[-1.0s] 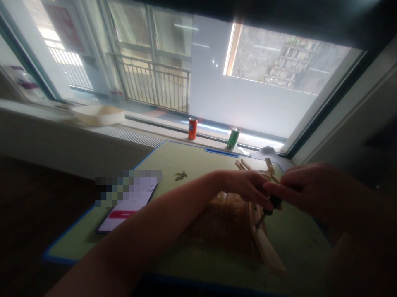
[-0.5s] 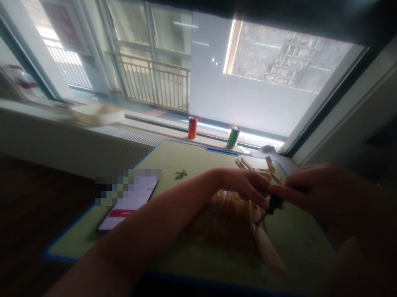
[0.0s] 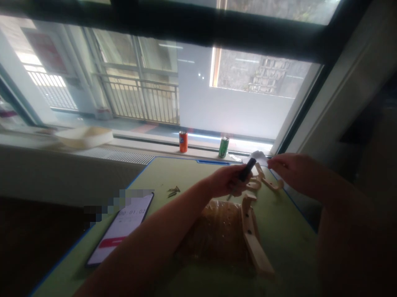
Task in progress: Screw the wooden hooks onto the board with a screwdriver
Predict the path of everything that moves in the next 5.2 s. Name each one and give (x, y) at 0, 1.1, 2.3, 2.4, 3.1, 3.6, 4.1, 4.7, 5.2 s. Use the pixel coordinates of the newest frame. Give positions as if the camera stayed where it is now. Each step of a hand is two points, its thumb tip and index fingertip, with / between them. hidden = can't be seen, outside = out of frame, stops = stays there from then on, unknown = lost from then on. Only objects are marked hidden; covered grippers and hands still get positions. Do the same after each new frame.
black-handled screwdriver: (243, 175) (225, 172) (239, 177) (239, 177) (240, 190) (236, 187) (237, 186) (233, 178) (232, 181)
curved wooden hook: (251, 186) (244, 184) (236, 217) (228, 215) (226, 233) (222, 232) (227, 231) (215, 203) (222, 216)
left hand: (247, 168)/(248, 181) (231, 162)/(227, 168) (249, 190)/(248, 186) (248, 191)/(248, 187) (237, 208)/(240, 202) (238, 209)/(235, 197) (236, 203)/(240, 198) (234, 195)/(239, 186) (232, 197)/(235, 191)
right hand: (269, 163)/(269, 171) (260, 183)/(258, 178) (256, 189)/(248, 179) (261, 189)/(251, 178) (257, 181)/(252, 190) (255, 182)/(251, 190) (253, 184)/(251, 191) stops

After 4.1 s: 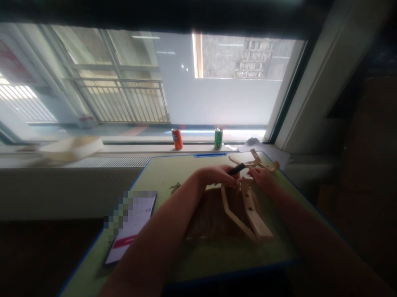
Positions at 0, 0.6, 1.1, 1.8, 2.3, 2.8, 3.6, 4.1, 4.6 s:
black-handled screwdriver: (234, 172) (230, 164) (229, 168) (223, 158) (224, 161) (229, 165) (227, 171) (224, 173) (223, 174)
curved wooden hook: (230, 212) (216, 190) (224, 201) (216, 186) (213, 188) (236, 176) (228, 206) (227, 205) (229, 207)
left hand: (235, 186)/(238, 182) (232, 180)/(236, 171) (231, 182)/(233, 176) (231, 171)/(231, 165) (233, 178)/(226, 170) (237, 181)/(237, 174) (228, 188)/(229, 182) (227, 187)/(228, 183) (225, 188)/(227, 185)
right hand: (250, 167)/(248, 175) (249, 169)/(247, 175) (248, 169)/(247, 175) (248, 170)/(247, 175) (249, 171)/(247, 175) (248, 170)/(247, 175) (248, 171)/(247, 174) (244, 168)/(238, 179) (241, 177)/(245, 186)

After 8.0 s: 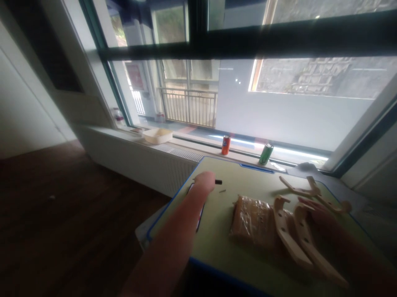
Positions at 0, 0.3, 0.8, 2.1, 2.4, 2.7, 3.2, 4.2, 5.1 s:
black-handled screwdriver: (217, 182) (218, 183) (225, 183) (232, 179) (236, 172) (285, 159) (292, 159) (259, 180) (256, 190)
small dark screw: hidden hidden hidden hidden hidden hidden (308, 164) (286, 218) (285, 216)
left hand: (216, 183)/(213, 180) (216, 187)/(213, 184) (226, 187)/(224, 185) (237, 182)/(236, 185) (246, 175)/(246, 179) (297, 164)/(291, 169) (307, 167)/(298, 173) (270, 184)/(269, 183) (276, 195)/(274, 192)

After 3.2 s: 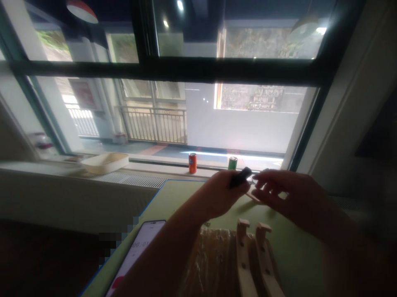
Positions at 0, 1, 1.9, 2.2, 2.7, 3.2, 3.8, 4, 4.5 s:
black-handled screwdriver: (239, 179) (217, 205) (214, 219) (217, 221) (225, 233) (212, 215) (217, 217) (220, 220) (231, 245)
curved wooden hook: (244, 264) (244, 264) (244, 264) (244, 264) (244, 264) (244, 264) (244, 264) (244, 264) (253, 281)
small dark screw: (252, 183) (244, 247) stops
left hand: (251, 186)/(247, 193) (228, 207)/(228, 205) (233, 222)/(233, 217) (232, 222)/(231, 220) (230, 232)/(230, 233) (227, 213)/(227, 215) (230, 216)/(227, 220) (232, 225)/(231, 225) (242, 261)/(245, 249)
right hand: (256, 194)/(252, 186) (257, 238)/(259, 249) (237, 216)/(234, 219) (236, 218)/(229, 213) (232, 225)/(236, 229) (249, 236)/(248, 243) (253, 233)/(249, 240) (252, 237)/(249, 246) (254, 240)/(252, 249)

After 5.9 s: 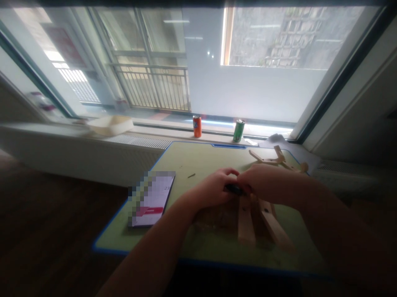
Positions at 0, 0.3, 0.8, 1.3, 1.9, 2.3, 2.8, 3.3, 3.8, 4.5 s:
black-handled screwdriver: (233, 189) (234, 189) (232, 186) (221, 168) (217, 166) (211, 164) (208, 163) (206, 165) (199, 163) (201, 163)
left hand: (237, 194)/(248, 189) (240, 195)/(246, 191) (233, 190)/(243, 185) (232, 165)/(239, 164) (223, 158)/(234, 159) (216, 153)/(232, 152) (214, 152)/(222, 154) (213, 155)/(220, 156) (207, 152)/(214, 153) (209, 153)/(217, 156)
right hand: (251, 186)/(250, 195) (247, 186)/(242, 193) (250, 187)/(251, 194) (232, 178)/(223, 168) (229, 184)/(224, 183) (233, 173)/(228, 171) (321, 171)/(306, 175) (296, 197)/(290, 199) (299, 218)/(293, 217) (301, 204)/(296, 204)

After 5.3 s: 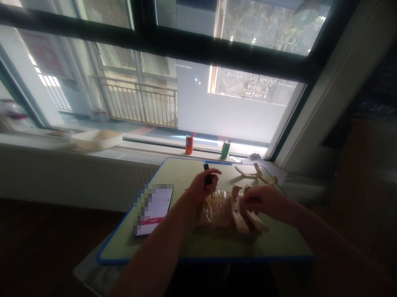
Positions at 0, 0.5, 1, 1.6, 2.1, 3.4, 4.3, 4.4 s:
black-handled screwdriver: (208, 177) (209, 179) (208, 179) (224, 178) (249, 166) (240, 174) stops
left hand: (216, 172)/(220, 174) (216, 172)/(220, 174) (215, 171)/(219, 174) (228, 182)/(234, 176) (251, 172)/(250, 174) (243, 182)/(238, 184) (241, 185)/(237, 186) (241, 185)/(237, 185)
right hand: (245, 207)/(243, 208) (241, 209)/(237, 213) (238, 209)/(234, 212) (232, 182)/(224, 161) (258, 160)/(256, 153) (242, 172)/(236, 170) (240, 174)/(235, 173) (240, 173)/(235, 174)

